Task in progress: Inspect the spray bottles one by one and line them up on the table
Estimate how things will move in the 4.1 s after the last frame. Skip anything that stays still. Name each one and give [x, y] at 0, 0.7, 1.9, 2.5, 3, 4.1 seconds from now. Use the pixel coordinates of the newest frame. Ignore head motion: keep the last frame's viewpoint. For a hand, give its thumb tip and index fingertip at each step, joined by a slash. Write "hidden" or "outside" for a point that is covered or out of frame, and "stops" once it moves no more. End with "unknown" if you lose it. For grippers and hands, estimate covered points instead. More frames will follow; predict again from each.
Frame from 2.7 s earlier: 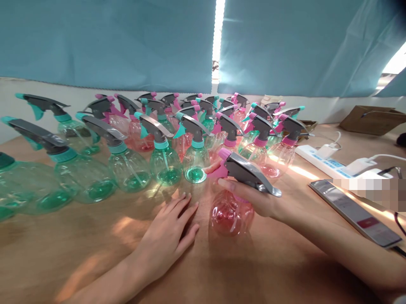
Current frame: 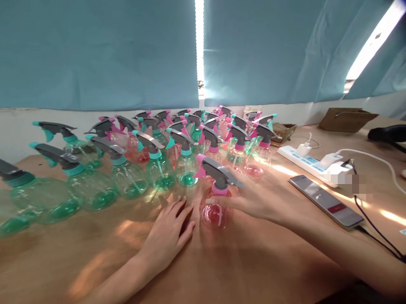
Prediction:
pink spray bottle: [216, 201] [281, 189] [283, 151] [282, 151] [282, 155] [282, 155]
left hand: [192, 221]/[194, 208] [248, 216]/[248, 202] [266, 207]/[268, 192] [268, 207]/[268, 193] [252, 214]/[254, 200] outside
right hand: [209, 198]/[207, 183] [286, 182]/[284, 182] [283, 140]/[281, 143] [284, 142]/[286, 140] [264, 195]/[257, 184] [41, 261]/[22, 258]

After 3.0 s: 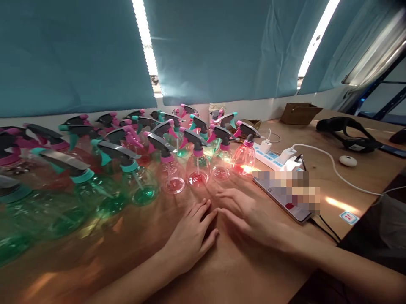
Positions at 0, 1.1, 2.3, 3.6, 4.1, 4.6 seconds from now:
green spray bottle: outside outside outside [104, 265] [169, 238] [172, 235]
left hand: [216, 231]/[218, 213] outside outside [112, 303]/[83, 254] [191, 265]/[168, 209] [179, 274]/[164, 218]
right hand: [224, 210]/[217, 198] outside outside outside/[96, 231] [128, 226]/[145, 213] [153, 217]/[149, 213]

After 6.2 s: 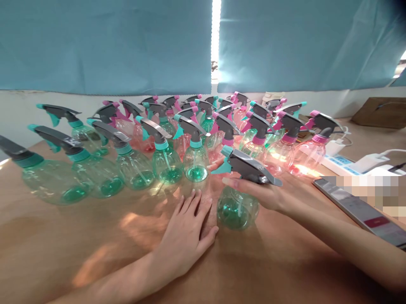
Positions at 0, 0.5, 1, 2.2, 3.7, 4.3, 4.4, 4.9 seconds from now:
right hand: [222, 181]/[214, 172] [229, 173]/[239, 183] [229, 175]/[244, 183] [225, 178]/[212, 164] [227, 179]/[220, 178] [226, 181]/[241, 185] [227, 179]/[235, 184] [226, 176]/[220, 176]

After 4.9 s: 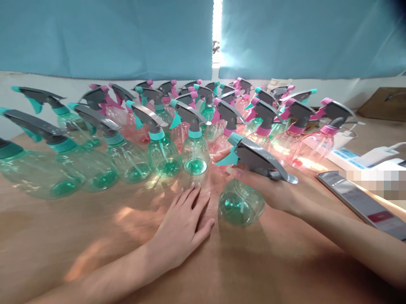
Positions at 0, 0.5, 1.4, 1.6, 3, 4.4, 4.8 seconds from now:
right hand: [228, 170]/[221, 170] [228, 171]/[245, 182] [228, 171]/[219, 162] [228, 173]/[222, 167] [229, 173]/[228, 176] [231, 174]/[218, 158] [235, 176]/[220, 168]

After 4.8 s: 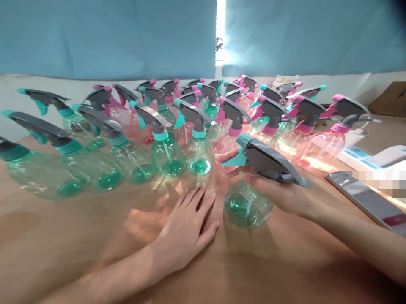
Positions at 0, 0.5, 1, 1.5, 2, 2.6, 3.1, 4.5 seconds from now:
green spray bottle: [249, 195] [250, 196] [251, 197] [251, 196] [251, 197] [251, 197] [252, 197] [256, 203]

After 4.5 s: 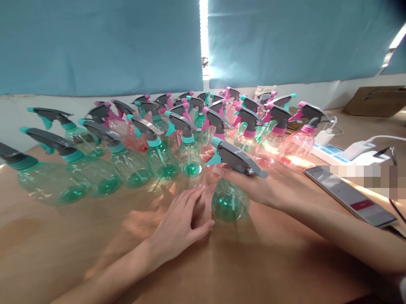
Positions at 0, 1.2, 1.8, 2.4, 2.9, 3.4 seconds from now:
green spray bottle: [231, 193] outside outside [1, 204] [4, 196] [4, 196]
green spray bottle: [48, 180] [48, 180] [48, 180] [43, 197] [63, 258] [195, 221]
left hand: [209, 220]/[207, 190] outside/[43, 262] outside outside [46, 288]/[26, 244] [205, 238]/[191, 199]
right hand: [217, 171]/[217, 173] outside outside outside outside [169, 235]/[167, 174]

